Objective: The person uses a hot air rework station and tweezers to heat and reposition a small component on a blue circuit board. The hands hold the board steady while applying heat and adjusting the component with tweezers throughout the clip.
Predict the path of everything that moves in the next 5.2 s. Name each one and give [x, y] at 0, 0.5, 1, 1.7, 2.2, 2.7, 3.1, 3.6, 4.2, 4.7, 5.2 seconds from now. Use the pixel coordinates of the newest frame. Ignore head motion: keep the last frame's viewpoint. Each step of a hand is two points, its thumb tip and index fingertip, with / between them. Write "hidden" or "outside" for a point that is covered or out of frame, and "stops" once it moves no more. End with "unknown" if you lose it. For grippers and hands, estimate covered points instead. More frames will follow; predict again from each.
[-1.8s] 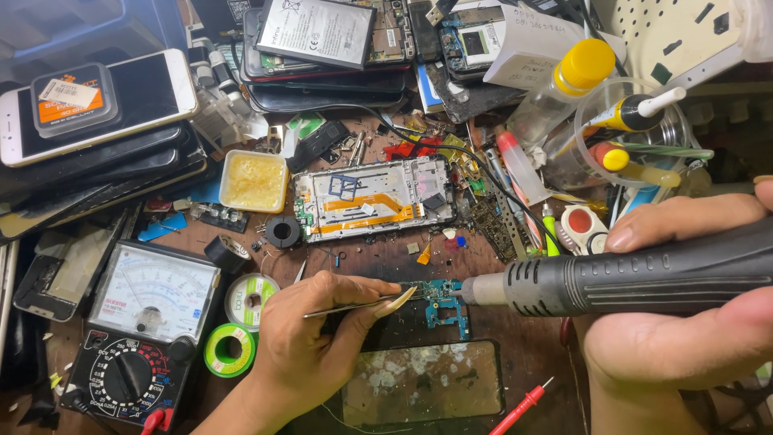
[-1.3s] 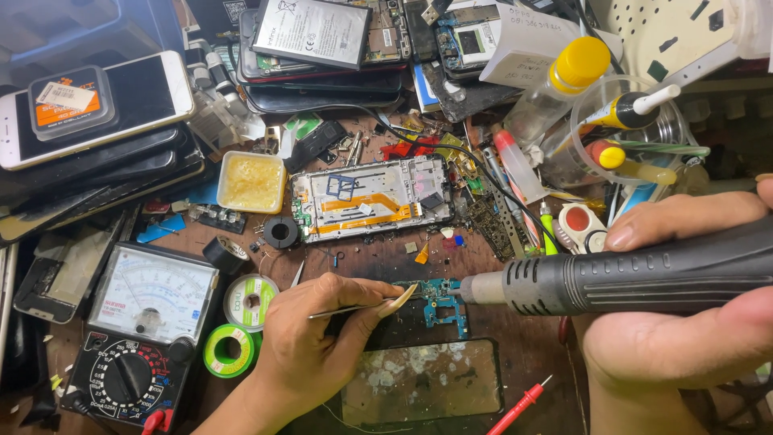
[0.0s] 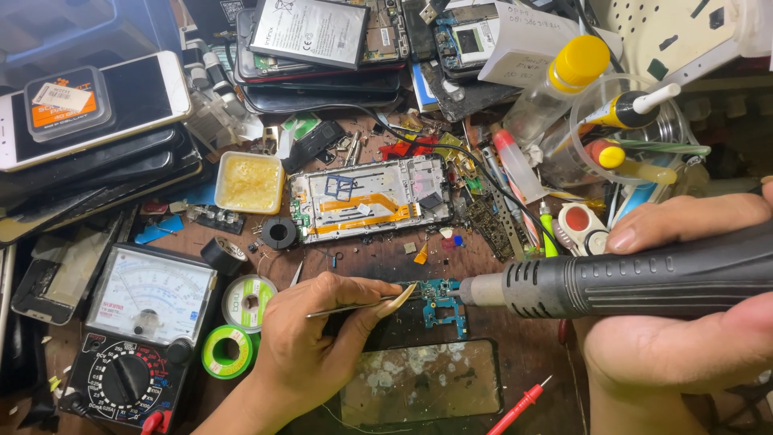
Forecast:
black hot air gun: [628, 280] [626, 281] [626, 281] [625, 280] [625, 281] [625, 281] [616, 277] [606, 272] [610, 271] [608, 275] [596, 274]
right hand: outside/[731, 175] outside/[637, 261] outside/[658, 238] outside/[699, 191] outside/[645, 261] outside/[642, 260] [764, 307]/[616, 261] [718, 291]/[587, 257] [693, 286]/[585, 251] [702, 292]/[645, 221] [698, 298]/[619, 242]

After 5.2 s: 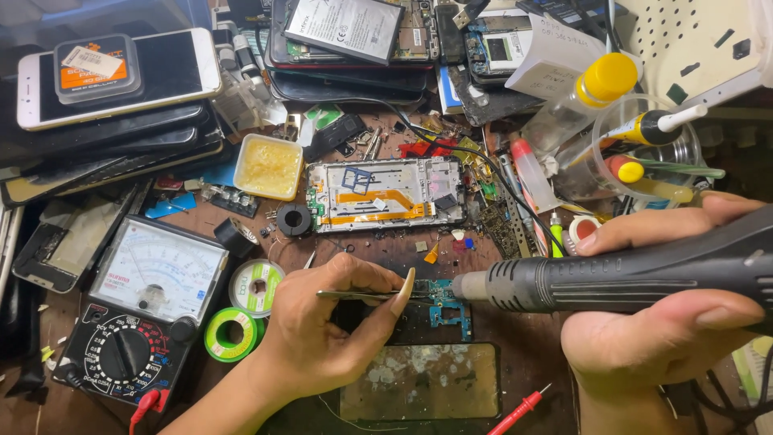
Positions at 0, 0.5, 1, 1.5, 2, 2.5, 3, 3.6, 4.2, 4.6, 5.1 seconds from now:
black hot air gun: [621, 278] [619, 281] [621, 283] [614, 285] [614, 282] [622, 282] [626, 281] [632, 280] stops
left hand: [403, 299]/[389, 289] [405, 298]/[391, 290] [402, 296]/[391, 286] [406, 300]/[394, 291] [408, 300]/[391, 286] [409, 298]/[398, 288] [409, 298]/[400, 287] [406, 298]/[384, 260] [409, 297]/[395, 283] [407, 300]/[376, 243] [410, 298]/[398, 283]
right hand: [732, 301]/[639, 251] [726, 316]/[632, 268] [732, 311]/[648, 266] [713, 312]/[600, 285] [718, 311]/[626, 276] [721, 307]/[622, 278] [723, 303]/[592, 279] [725, 305]/[593, 278] [729, 304]/[589, 276] [733, 306]/[593, 280] [723, 310]/[594, 282]

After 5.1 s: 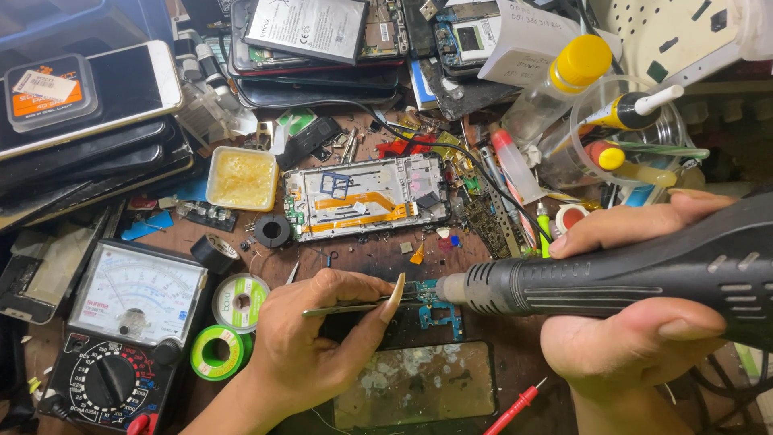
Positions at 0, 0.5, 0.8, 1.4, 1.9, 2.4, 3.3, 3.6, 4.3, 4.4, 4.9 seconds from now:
black hot air gun: [611, 280] [611, 280] [611, 280] [611, 280] [611, 280] [611, 280] [610, 281] [610, 281] [609, 282] [606, 281] [591, 285]
right hand: [695, 311]/[574, 277] [699, 312]/[575, 275] [703, 316]/[578, 272] [701, 311]/[583, 273] [698, 311]/[586, 276] [696, 313]/[589, 274] [700, 311]/[575, 275] [702, 313]/[579, 278] [702, 313]/[583, 278] [697, 319]/[605, 268] [687, 315]/[594, 279]

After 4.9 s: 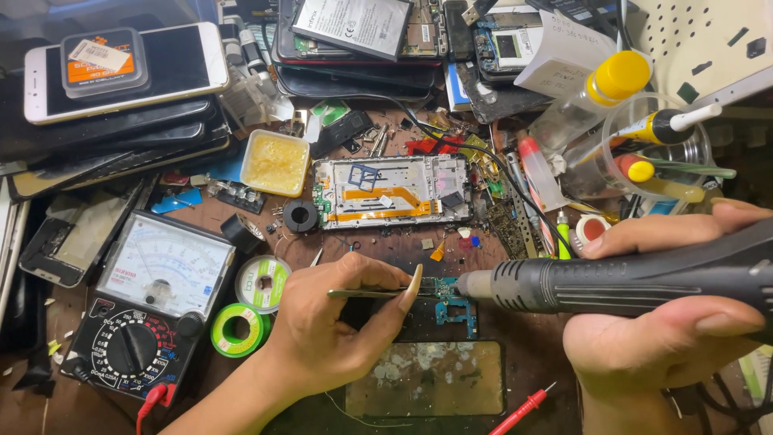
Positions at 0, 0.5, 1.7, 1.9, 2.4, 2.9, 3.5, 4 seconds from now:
black hot air gun: [623, 282] [623, 280] [656, 278] [660, 279] [661, 282] [657, 281] stops
right hand: [726, 308]/[621, 280] [718, 305]/[599, 275] [737, 302]/[605, 277] [728, 301]/[595, 275] [730, 309]/[584, 270] [734, 308]/[596, 274] [740, 317]/[590, 272] [728, 315]/[607, 278]

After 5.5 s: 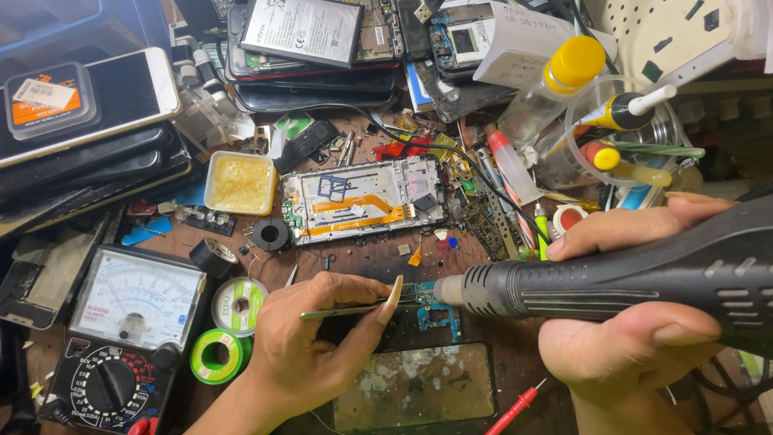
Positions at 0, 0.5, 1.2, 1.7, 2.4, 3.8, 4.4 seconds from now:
left hand: [388, 305]/[375, 294] [388, 304]/[375, 292] [387, 306]/[374, 294] [388, 305]/[375, 293] [388, 304]/[375, 292] [388, 305]/[375, 294] [386, 307]/[342, 257]
right hand: [685, 315]/[588, 271] [682, 319]/[587, 267] [685, 310]/[572, 277] [683, 313]/[573, 277] [687, 314]/[579, 275] [688, 317]/[570, 270] [685, 315]/[580, 273]

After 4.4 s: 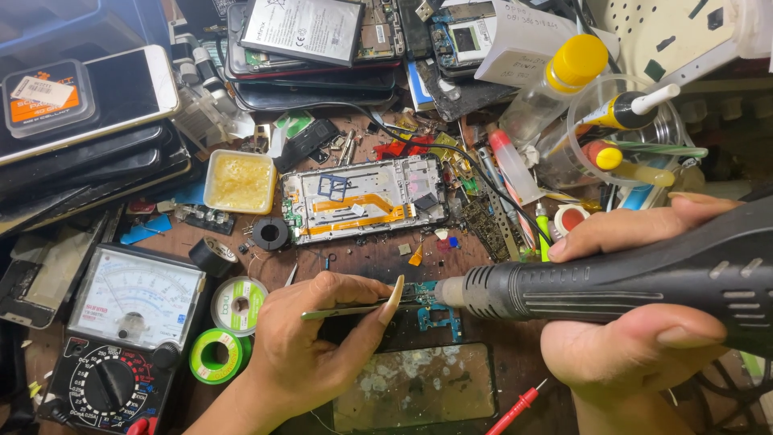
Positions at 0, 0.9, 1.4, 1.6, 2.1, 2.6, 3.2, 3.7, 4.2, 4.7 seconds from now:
left hand: [386, 307]/[342, 257] [385, 304]/[375, 292] stops
right hand: [688, 315]/[581, 273] [691, 316]/[580, 273] [687, 314]/[575, 278] [684, 312]/[584, 274] [690, 313]/[582, 278] [685, 312]/[598, 270] [688, 319]/[598, 269] [688, 314]/[573, 276] [688, 315]/[583, 275] [689, 317]/[570, 275]

